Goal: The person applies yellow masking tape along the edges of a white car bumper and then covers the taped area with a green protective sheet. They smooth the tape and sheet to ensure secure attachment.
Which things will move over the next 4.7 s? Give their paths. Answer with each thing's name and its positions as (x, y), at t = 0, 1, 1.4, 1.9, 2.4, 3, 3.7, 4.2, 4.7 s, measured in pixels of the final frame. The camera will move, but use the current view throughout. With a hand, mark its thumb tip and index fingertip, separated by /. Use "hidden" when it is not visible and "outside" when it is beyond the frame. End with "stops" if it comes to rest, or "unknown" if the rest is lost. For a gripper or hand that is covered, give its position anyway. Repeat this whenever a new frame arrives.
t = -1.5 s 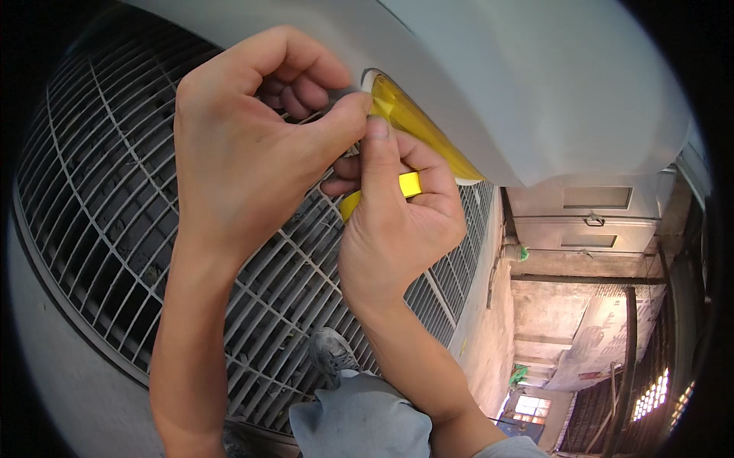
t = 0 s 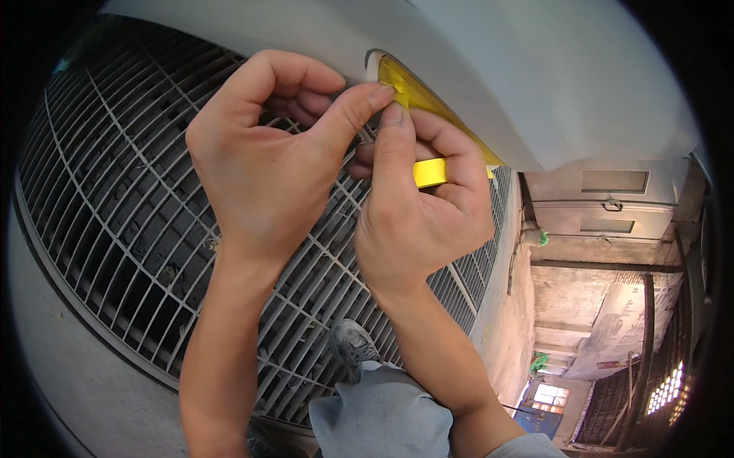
yellow masking tape roll: (428, 173) (419, 235) (406, 224) (479, 192) (500, 184) (473, 198) outside outside (542, 299)
green masking film roll with yellow tape edge: hidden hidden hidden hidden hidden hidden outside (399, 439) (520, 289)
left hand: (372, 93)/(347, 79) (394, 94)/(355, 120) (406, 226)/(387, 200) (367, 94)/(354, 92) (361, 85)/(312, 99) (473, 147)/(450, 168) (347, 241)/(333, 240) (406, 337)/(404, 326) (524, 301)/(535, 285)
right hand: (395, 111)/(403, 115) (364, 242)/(373, 207) (399, 253)/(419, 164) (470, 202)/(468, 181) (498, 188)/(491, 187) (485, 172)/(471, 175) outside (393, 444)/(409, 446) (504, 309)/(519, 298)

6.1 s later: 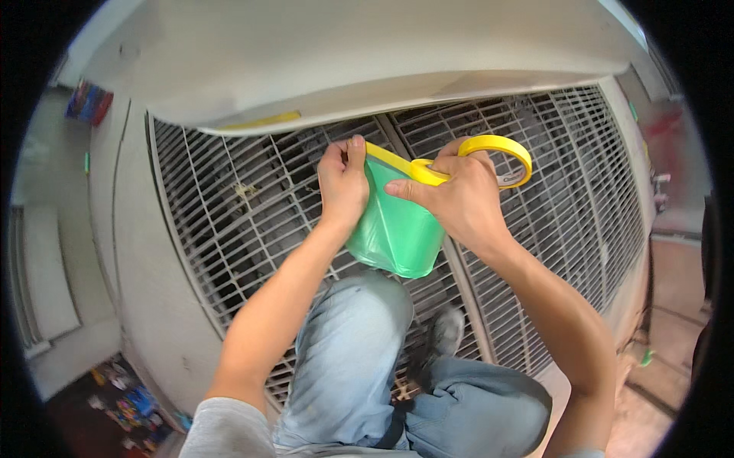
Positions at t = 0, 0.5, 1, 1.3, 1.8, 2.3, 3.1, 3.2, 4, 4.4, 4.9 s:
yellow masking tape roll: (497, 158) (552, 204) (490, 210) (423, 208) (424, 195) (443, 187) (435, 188) (436, 188) (464, 162) (491, 144) (540, 132)
green masking film roll with yellow tape edge: (397, 215) (438, 161) (404, 141) (382, 130) (381, 125) (376, 124) (376, 126) (377, 126) (383, 130) (392, 139) (407, 147)
left hand: (352, 134)/(358, 150) (292, 110)/(302, 110) (272, 88)/(276, 85) (258, 74)/(259, 69) (259, 66)/(262, 61) (258, 72)/(255, 66) (261, 76)/(258, 69) (262, 76)/(259, 68) (286, 97)/(268, 84) (303, 107)/(271, 93) (307, 118)/(274, 99)
right hand: (397, 189)/(436, 177) (465, 213)/(506, 195) (428, 219)/(456, 200) (392, 219)/(414, 207) (396, 208)/(410, 197) (404, 200)/(427, 192) (405, 197)/(420, 187) (406, 196)/(419, 186) (414, 176)/(438, 163) (421, 164)/(454, 155) (455, 150)/(488, 147)

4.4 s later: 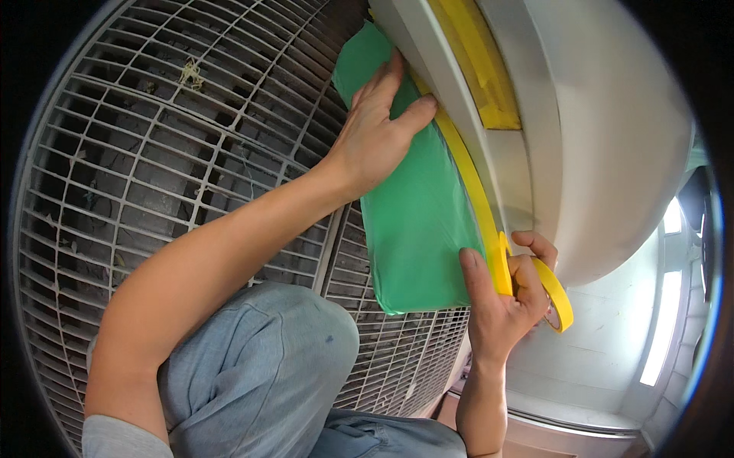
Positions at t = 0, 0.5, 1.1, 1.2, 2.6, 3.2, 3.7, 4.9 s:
yellow masking tape roll: (552, 295) (532, 298) (514, 304) (513, 301) (515, 299) (517, 296) (516, 294) (510, 299)
green masking film roll with yellow tape edge: (422, 206) (427, 227) (437, 248) (440, 248) (460, 257) (463, 258) (457, 252) (463, 266)
left hand: (433, 103)/(397, 50) (432, 115)/(401, 58) (424, 116)/(378, 62) (419, 107)/(364, 53) (460, 165)/(433, 194) (486, 218)/(454, 235) (476, 202)/(441, 216) (485, 217)/(450, 232)
right hand: (459, 258)/(496, 275) (467, 264)/(479, 279) (479, 270)/(480, 288) (480, 268)/(481, 286) (490, 259)/(486, 279) (495, 255)/(496, 268) (490, 255)/(487, 270) (490, 265)/(490, 272)

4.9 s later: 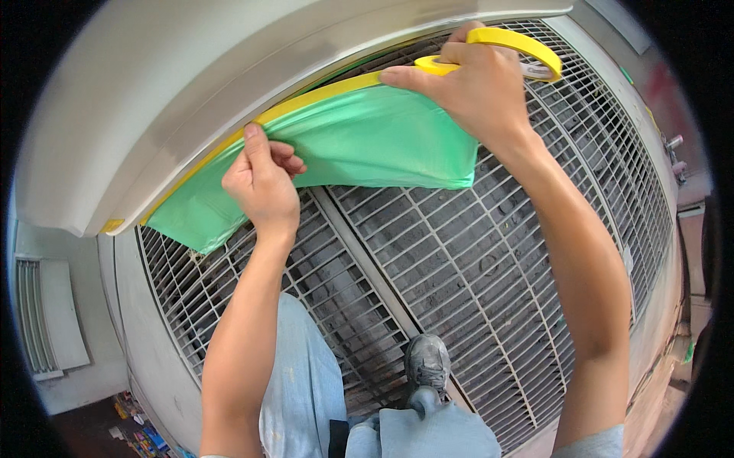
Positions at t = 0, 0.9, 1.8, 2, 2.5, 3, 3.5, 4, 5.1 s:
yellow masking tape roll: (517, 50) (498, 35) (580, 48) (575, 48) (571, 48) (534, 45) (512, 46) (568, 60) (580, 15)
green masking film roll with yellow tape edge: (356, 137) (384, 118) (459, 70) (464, 69) (473, 68) (484, 84) (464, 94) (530, 93) (548, 50)
left hand: (246, 123)/(289, 152) (326, 77)/(355, 117) (369, 53)/(389, 94) (383, 47)/(402, 88) (430, 34)/(442, 72) (452, 37)/(456, 87) (415, 52)/(429, 106) (391, 77)/(441, 128) (397, 35)/(340, 71)
right hand: (381, 81)/(445, 65) (369, 65)/(439, 70) (483, 30)/(506, 7) (483, 32)/(501, 8) (480, 26)/(498, 15) (466, 38)/(485, 20) (460, 46)/(485, 27) (555, 56)/(554, 46) (581, 48)/(579, 38)

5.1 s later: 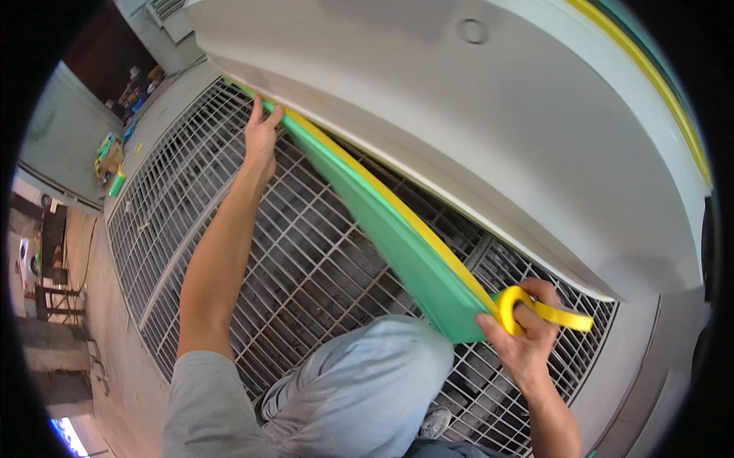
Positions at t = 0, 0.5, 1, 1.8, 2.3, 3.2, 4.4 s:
yellow masking tape roll: (562, 317) (542, 382) (587, 323) (595, 325) (593, 321) (617, 348) (617, 337)
green masking film roll with yellow tape edge: (401, 246) (353, 209) (404, 212) (435, 235) (460, 260) (501, 285) (525, 302)
left hand: (282, 102)/(258, 97) (289, 98)/(261, 87) (293, 101)/(273, 92) (354, 130)/(310, 113) (413, 172)/(350, 139) (435, 186)/(372, 155) (504, 232)/(502, 270)
right hand: (479, 322)/(507, 321) (461, 382)/(507, 369) (549, 295)/(553, 320) (548, 283)/(556, 312) (539, 276)/(549, 304) (577, 308)/(584, 329) (575, 295)/(582, 322)

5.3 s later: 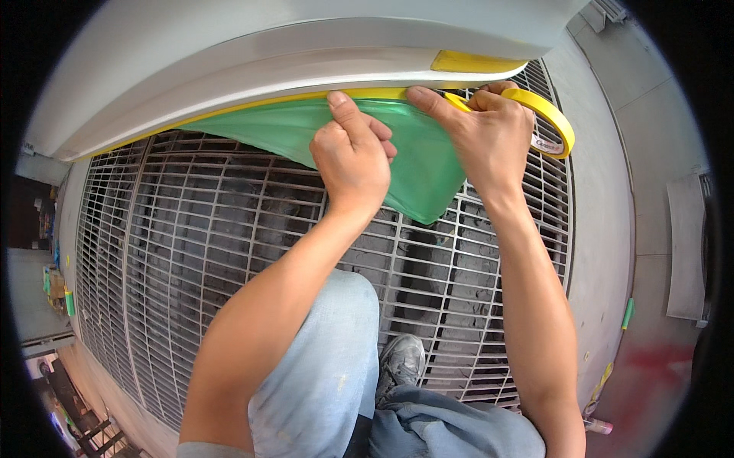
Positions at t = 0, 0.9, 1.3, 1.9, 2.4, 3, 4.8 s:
yellow masking tape roll: (541, 121) (520, 123) (526, 126) (548, 116) (527, 125) (479, 86) (465, 115)
green masking film roll with yellow tape edge: (404, 155) (389, 157) (400, 157) (427, 148) (438, 137) (417, 114) (408, 100)
left hand: (335, 91)/(386, 145) (375, 90)/(357, 118) (372, 89)/(355, 117) (398, 89)/(374, 113) (397, 81)/(380, 101) (417, 73)/(388, 98) (337, 128)/(420, 83)
right hand: (412, 95)/(472, 140) (398, 98)/(446, 123) (412, 107)/(462, 103) (441, 104)/(489, 106) (446, 100)/(471, 109) (427, 76)/(435, 82) (422, 63)/(430, 81)

